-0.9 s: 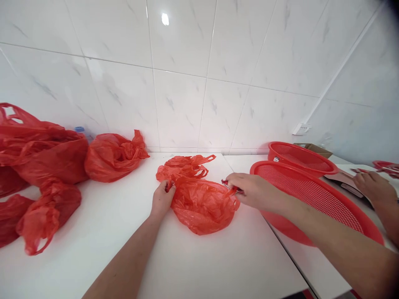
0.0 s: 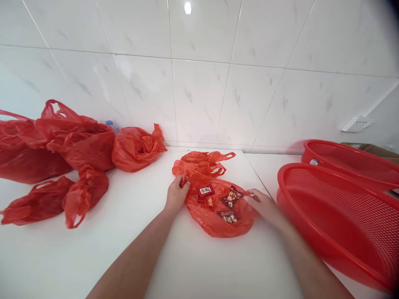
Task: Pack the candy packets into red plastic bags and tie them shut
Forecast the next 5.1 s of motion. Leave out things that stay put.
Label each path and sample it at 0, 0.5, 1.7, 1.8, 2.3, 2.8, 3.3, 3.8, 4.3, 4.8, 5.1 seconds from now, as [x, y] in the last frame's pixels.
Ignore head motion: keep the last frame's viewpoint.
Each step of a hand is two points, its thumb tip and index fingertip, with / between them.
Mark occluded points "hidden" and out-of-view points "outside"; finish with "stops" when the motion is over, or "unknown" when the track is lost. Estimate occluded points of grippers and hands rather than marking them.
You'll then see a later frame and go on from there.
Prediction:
red plastic bag: [218, 209] [216, 204] [215, 192] [214, 192] [215, 184] [219, 192] [217, 187] [222, 190] [217, 193] [220, 198] [218, 205]
bunch of candy packets: [221, 202] [220, 199] [215, 190] [215, 190] [218, 189] [221, 188] [226, 202] [232, 203] hidden hidden hidden
left hand: [189, 182]/[188, 183] [186, 180]/[186, 183] [179, 175]/[179, 178] [179, 175]/[179, 177] [157, 167]/[167, 165] [209, 202]/[209, 187] [186, 176]/[191, 176] [199, 197]/[203, 181] [192, 180]/[194, 175] [194, 190]/[201, 183] [198, 186]/[204, 184]
right hand: [245, 196]/[243, 196] [244, 189]/[242, 192] [249, 192]/[236, 179] [243, 198]/[232, 182] [249, 185]/[244, 178] [240, 190]/[233, 184] [254, 192]/[241, 179] [251, 185]/[246, 177] [255, 183]/[248, 180] [248, 190]/[238, 184] [239, 188]/[232, 186]

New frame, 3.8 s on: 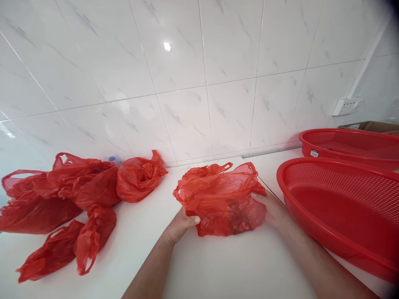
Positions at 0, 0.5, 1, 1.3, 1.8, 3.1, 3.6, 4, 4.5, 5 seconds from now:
red plastic bag: [223, 205] [220, 209] [222, 215] [222, 222] [223, 227] [232, 250] [230, 247] [230, 247] [237, 248] [241, 232]
left hand: [201, 218]/[203, 200] [192, 200]/[195, 194] [194, 212]/[202, 202] [198, 206]/[205, 202] [199, 204]/[208, 208] [231, 231]/[222, 205] [213, 208]/[216, 217] [219, 214]/[212, 220] [225, 228]/[225, 231] [221, 230]/[225, 237]
right hand: [251, 194]/[246, 186] [254, 192]/[248, 189] [248, 200]/[238, 196] [240, 200]/[233, 199] [242, 197]/[243, 199] [224, 207]/[224, 213] [232, 207]/[224, 210] [224, 224]/[224, 213] [230, 217]/[221, 209] [238, 200]/[236, 195]

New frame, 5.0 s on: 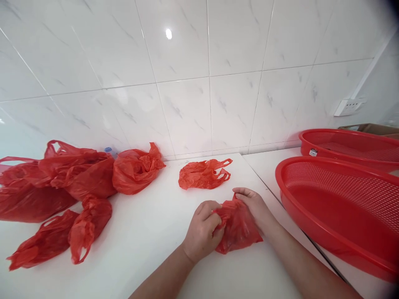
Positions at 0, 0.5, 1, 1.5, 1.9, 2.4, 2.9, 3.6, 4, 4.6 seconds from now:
red plastic bag: [237, 227] [245, 219] [238, 230] [152, 219] [100, 212] stops
red plastic bag: [201, 177] [201, 177] [201, 177] [201, 177] [201, 177] [212, 198] [211, 193] [210, 193] [216, 185] [211, 186]
left hand: [217, 224]/[222, 232] [244, 260]/[244, 278] [235, 236]/[231, 208] unknown
right hand: [236, 196]/[234, 191] [251, 190]/[246, 187] [238, 191]/[231, 189] [234, 195]/[231, 193] [228, 199]/[226, 199] [229, 199]/[230, 186] [233, 194]/[235, 197] [234, 202]/[233, 205] [220, 205]/[216, 200] [237, 197]/[237, 203]

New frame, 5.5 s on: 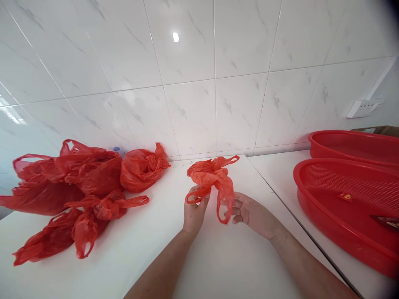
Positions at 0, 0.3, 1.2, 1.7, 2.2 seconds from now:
red plastic bag: [215, 184] [224, 182] [214, 185] [224, 196] [228, 197]
left hand: [209, 194]/[208, 189] [213, 209]/[212, 210] [190, 192]/[187, 190] [202, 192]/[202, 192] [229, 219]/[224, 193]
right hand: [243, 197]/[229, 195] [258, 188]/[248, 173] [243, 196]/[238, 197] [254, 185]/[244, 187] [242, 194]/[240, 193]

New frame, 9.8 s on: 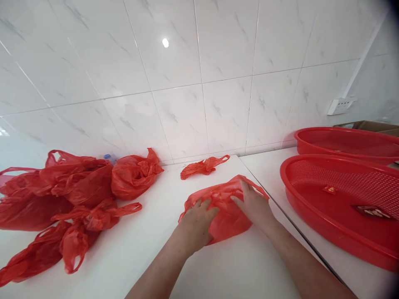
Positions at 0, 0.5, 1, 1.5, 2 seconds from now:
red plastic bag: [223, 211] [223, 217] [222, 221] [216, 217] [216, 218]
left hand: [208, 234]/[219, 214] [203, 230]/[212, 220] [213, 215]/[222, 219] [210, 223]/[211, 202] [211, 211]/[211, 198]
right hand: [235, 195]/[240, 178] [238, 201]/[242, 208] [236, 203]/[230, 198] [226, 202]/[223, 203] [222, 223]/[220, 201]

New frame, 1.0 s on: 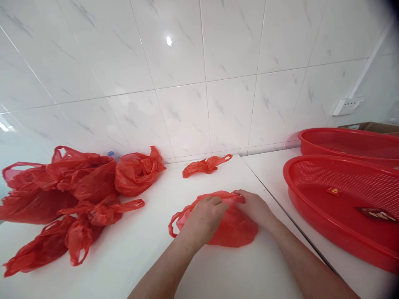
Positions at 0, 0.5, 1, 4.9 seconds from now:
red plastic bag: [223, 219] [218, 215] [218, 217] [216, 208]
left hand: [215, 213]/[224, 218] [212, 221]/[213, 200] [213, 209]/[213, 197] unknown
right hand: [238, 202]/[232, 197] [229, 201]/[225, 201] [223, 222]/[222, 200] [236, 196]/[237, 190]

